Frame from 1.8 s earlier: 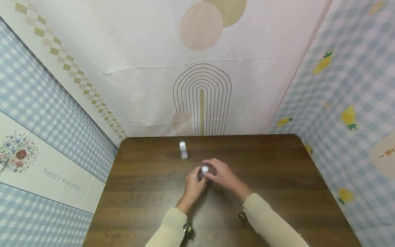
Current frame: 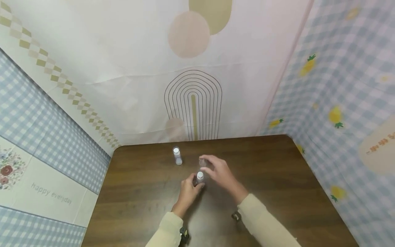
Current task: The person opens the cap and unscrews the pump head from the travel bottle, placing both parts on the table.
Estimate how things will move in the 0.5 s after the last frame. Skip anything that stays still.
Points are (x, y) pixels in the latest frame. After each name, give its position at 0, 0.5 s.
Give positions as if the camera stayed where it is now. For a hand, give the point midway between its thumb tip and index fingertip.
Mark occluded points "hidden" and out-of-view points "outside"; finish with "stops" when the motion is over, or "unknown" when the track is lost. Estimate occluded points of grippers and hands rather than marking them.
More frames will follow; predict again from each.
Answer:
clear plastic cap: (203, 162) (217, 164)
right hand: (203, 164) (217, 164)

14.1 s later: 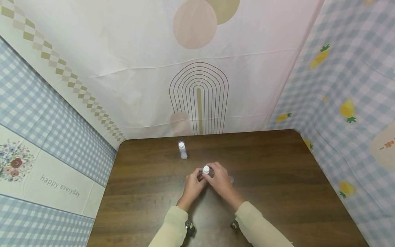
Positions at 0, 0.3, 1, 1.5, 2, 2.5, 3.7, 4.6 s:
white pump head: (206, 169) (206, 170) (206, 169) (206, 167) (208, 166) (217, 162) (250, 164) (258, 177)
right hand: (206, 171) (206, 171) (206, 168) (207, 166) (209, 167) (218, 162) (251, 164) (258, 178)

